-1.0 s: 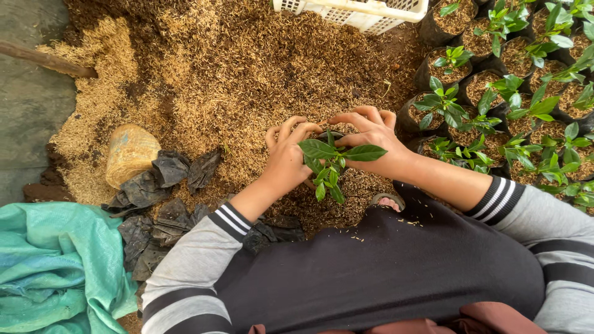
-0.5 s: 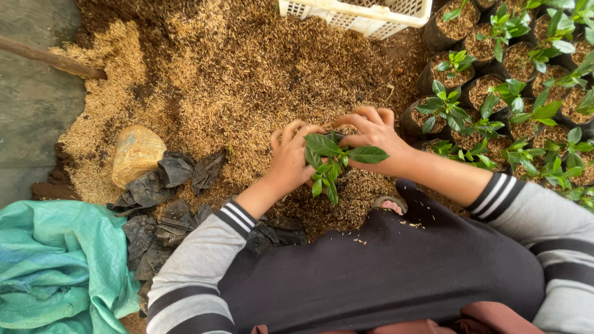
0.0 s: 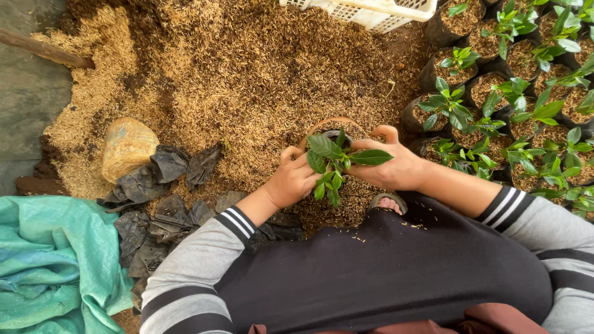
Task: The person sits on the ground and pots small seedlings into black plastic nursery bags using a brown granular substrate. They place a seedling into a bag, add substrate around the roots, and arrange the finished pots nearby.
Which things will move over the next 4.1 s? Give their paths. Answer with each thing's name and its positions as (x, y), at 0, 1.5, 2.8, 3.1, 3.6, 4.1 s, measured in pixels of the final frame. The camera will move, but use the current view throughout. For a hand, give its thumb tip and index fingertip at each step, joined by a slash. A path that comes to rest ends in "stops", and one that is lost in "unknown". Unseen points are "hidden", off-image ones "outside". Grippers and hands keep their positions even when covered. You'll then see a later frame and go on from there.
left hand: (321, 174)/(330, 168) (325, 196)/(329, 180) (320, 174)/(329, 148) (320, 183)/(326, 170) (312, 164)/(317, 147) (330, 150)/(330, 125)
right hand: (360, 173)/(348, 170) (356, 195)/(345, 178) (356, 174)/(354, 152) (359, 181)/(348, 164) (361, 156)/(356, 144) (346, 146)/(342, 121)

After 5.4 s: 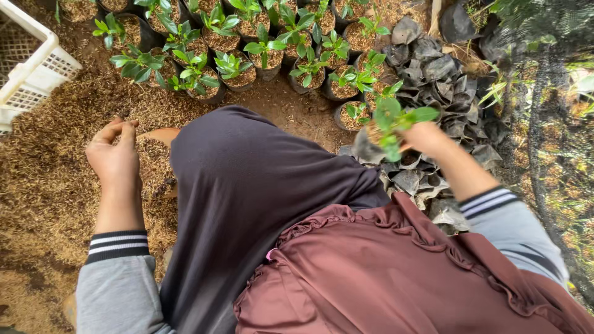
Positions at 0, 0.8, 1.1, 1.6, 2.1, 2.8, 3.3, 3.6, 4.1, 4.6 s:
green seedling in black nursery bag: (382, 135) (374, 141) (368, 142) hidden hidden hidden hidden hidden hidden hidden
crumpled black nursery bag: hidden hidden hidden hidden (98, 307) (61, 285) (105, 274) (95, 300) stops
flat grey-black nursery bag: (171, 288) (171, 288) (171, 288) (171, 288) (171, 288) (171, 288) (171, 288) (171, 288) (197, 285) (111, 244)
left hand: (130, 122)/(135, 121) (121, 160)/(124, 155) (118, 167)/(114, 164) (55, 247)/(58, 253) (124, 297)/(122, 294) (29, 295)/(32, 292) (106, 271)/(106, 267) outside (199, 281)/(186, 273) (99, 247)/(99, 249)
right hand: (398, 130)/(398, 135) (365, 138)/(365, 142) (364, 136)/(361, 139) (299, 86)/(300, 76) (158, 118)/(138, 118) (120, 180)/(117, 181) (126, 192)/(127, 190) (169, 152)/(168, 153) (167, 174)/(166, 175) (115, 211)/(99, 211)

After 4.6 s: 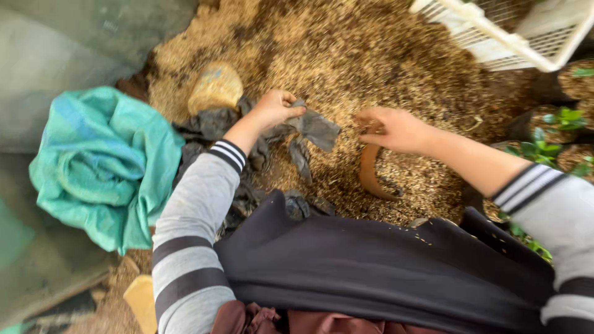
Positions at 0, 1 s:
flat grey-black nursery bag: (316, 127) (368, 85)
left hand: (308, 112)/(302, 107) (342, 110)/(354, 104)
right hand: (364, 140)/(358, 120) (382, 87)/(386, 81)

